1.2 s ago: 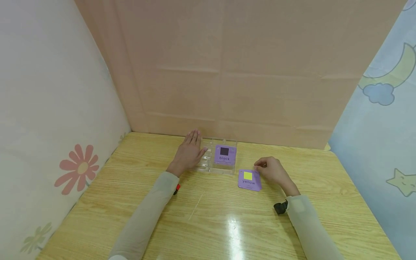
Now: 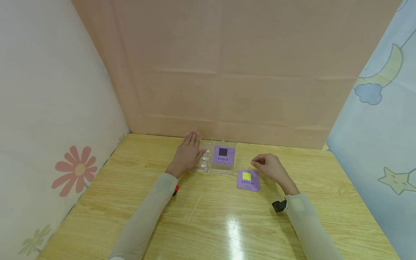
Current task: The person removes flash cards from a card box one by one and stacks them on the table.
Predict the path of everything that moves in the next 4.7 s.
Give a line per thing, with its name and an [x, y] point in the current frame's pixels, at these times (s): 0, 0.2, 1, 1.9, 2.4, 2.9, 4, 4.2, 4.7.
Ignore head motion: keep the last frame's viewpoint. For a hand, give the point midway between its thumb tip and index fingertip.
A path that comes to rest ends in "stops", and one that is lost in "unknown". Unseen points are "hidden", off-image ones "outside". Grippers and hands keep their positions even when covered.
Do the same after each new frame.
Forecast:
right hand: [256, 164] [255, 164] [253, 159] [248, 154] [244, 152] [241, 152] [232, 153] stops

